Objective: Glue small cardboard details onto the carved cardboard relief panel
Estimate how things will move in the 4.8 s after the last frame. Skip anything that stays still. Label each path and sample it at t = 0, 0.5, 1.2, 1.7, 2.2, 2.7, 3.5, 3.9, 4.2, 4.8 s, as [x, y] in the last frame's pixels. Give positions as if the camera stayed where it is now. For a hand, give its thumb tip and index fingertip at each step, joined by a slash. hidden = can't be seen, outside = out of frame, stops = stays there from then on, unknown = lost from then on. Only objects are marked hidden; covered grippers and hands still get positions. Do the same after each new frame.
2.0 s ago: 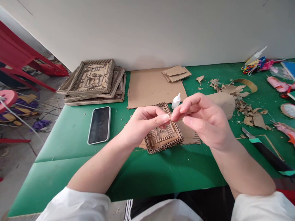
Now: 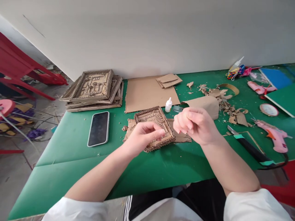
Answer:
left hand: [167, 132]/[162, 138] [191, 169]/[182, 170] [188, 166]/[180, 168] [188, 165]/[181, 168] [188, 166]/[181, 169] [188, 166]/[181, 168] [188, 165]/[180, 168] [188, 166]/[180, 168] [189, 166]/[180, 168] [186, 158]/[185, 159]
right hand: [184, 114]/[190, 130] [208, 146]/[207, 140] [221, 150]/[223, 148] [218, 148]/[219, 141] [226, 156]/[226, 148] [228, 154]/[228, 149] [240, 132]/[238, 138] [257, 122]/[254, 124] [246, 118]/[242, 120] [246, 117]/[239, 121]

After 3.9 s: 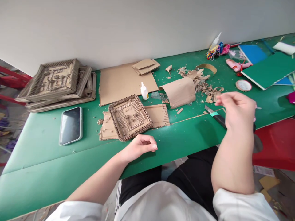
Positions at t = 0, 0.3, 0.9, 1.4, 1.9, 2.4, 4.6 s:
left hand: [158, 147]/[154, 150] [159, 147]/[154, 151] [157, 140]/[159, 142] [157, 142]/[158, 145] [156, 141]/[158, 141] [153, 139]/[157, 137] [108, 143]/[128, 152]
right hand: [222, 95]/[219, 97] [217, 94]/[215, 97] [217, 93]/[213, 98] [204, 101]/[202, 98] [203, 100]/[202, 99] [200, 99]/[200, 97] unknown

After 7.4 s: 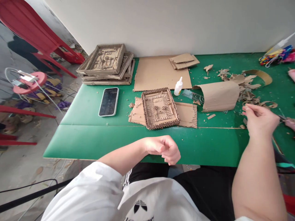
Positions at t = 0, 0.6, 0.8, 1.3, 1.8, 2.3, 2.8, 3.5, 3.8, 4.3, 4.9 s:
short narrow cardboard strip: [211, 117] [211, 117] [211, 117] [211, 117] [211, 117] [211, 117] [219, 117] [215, 115] [212, 116] [214, 121] [213, 124]
left hand: [163, 148]/[160, 154] [164, 149]/[161, 155] [167, 148]/[162, 154] [171, 148]/[163, 154] [173, 149]/[163, 156] [176, 160]/[184, 162] [177, 161]/[186, 165] [169, 168]/[180, 163] [170, 165]/[181, 158] [170, 157]/[178, 150] [170, 154]/[180, 150]
right hand: [245, 108]/[245, 103] [241, 106]/[246, 104] [244, 106]/[252, 104] [234, 110]/[241, 107] [240, 108]/[239, 107] [222, 115]/[220, 112] [210, 118]/[209, 118] [207, 117]/[208, 117] [207, 117]/[206, 117] [210, 122]/[207, 120] [258, 118]/[252, 114]

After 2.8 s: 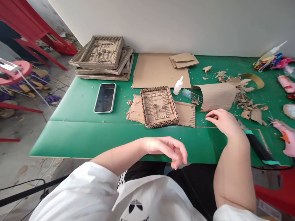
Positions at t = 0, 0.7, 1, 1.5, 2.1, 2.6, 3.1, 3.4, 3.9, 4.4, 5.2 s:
tiny cardboard scrap: hidden hidden hidden hidden hidden hidden hidden hidden [200, 136] [183, 130] [182, 128]
short narrow cardboard strip: [215, 117] [212, 115] [209, 116] [210, 121] [210, 124] stops
left hand: [178, 160]/[186, 163] [169, 166]/[180, 162] [170, 164]/[181, 157] [169, 155]/[178, 149] [170, 153]/[180, 149] [170, 153]/[177, 149] [171, 152]/[178, 149] [173, 153]/[179, 149] [186, 145]/[187, 143] [182, 131]/[180, 131] [181, 130]/[179, 127]
right hand: [207, 118]/[206, 118] [205, 117]/[205, 117] [205, 117]/[204, 117] [207, 122]/[205, 120] [251, 119]/[246, 115] [245, 117]/[239, 113] [235, 128]/[235, 127] [235, 127]/[235, 125] [199, 138]/[201, 137] [186, 131]/[183, 129] [184, 129]/[182, 128]

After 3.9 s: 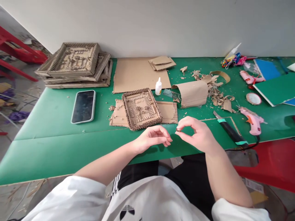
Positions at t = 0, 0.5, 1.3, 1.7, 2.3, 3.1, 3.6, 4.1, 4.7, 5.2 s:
tiny cardboard scrap: [178, 130] [163, 127] [162, 126] [162, 127] [163, 128] [166, 131] stops
left hand: [166, 140]/[168, 138] [162, 129]/[162, 128] [161, 128]/[160, 125] [162, 128]/[161, 125] [163, 129]/[161, 125] [163, 135]/[168, 137] [162, 132]/[164, 135] [162, 132]/[163, 133] [163, 131]/[164, 131] [162, 130]/[163, 130]
right hand: [178, 132]/[178, 130] [166, 128]/[161, 126] [164, 126]/[161, 126] [164, 128]/[162, 129] [165, 129]/[163, 130] [169, 130]/[169, 133] [167, 131]/[167, 132] [169, 129]/[165, 130] stops

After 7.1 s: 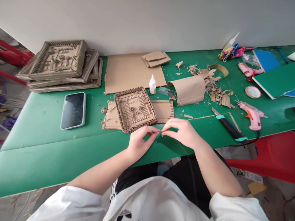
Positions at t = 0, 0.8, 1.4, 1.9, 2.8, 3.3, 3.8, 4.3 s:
left hand: [157, 133]/[158, 132] [160, 135]/[160, 133] [159, 135]/[164, 135] [159, 137]/[165, 136] [162, 139]/[168, 135] [164, 141]/[168, 138] [159, 134]/[154, 127] [157, 132]/[151, 124]
right hand: [161, 133]/[162, 134] [162, 133]/[165, 133] [161, 134]/[166, 133] [160, 134]/[166, 133] [160, 137]/[156, 131] [157, 139]/[150, 126] [161, 132]/[156, 131] [158, 133]/[156, 133]

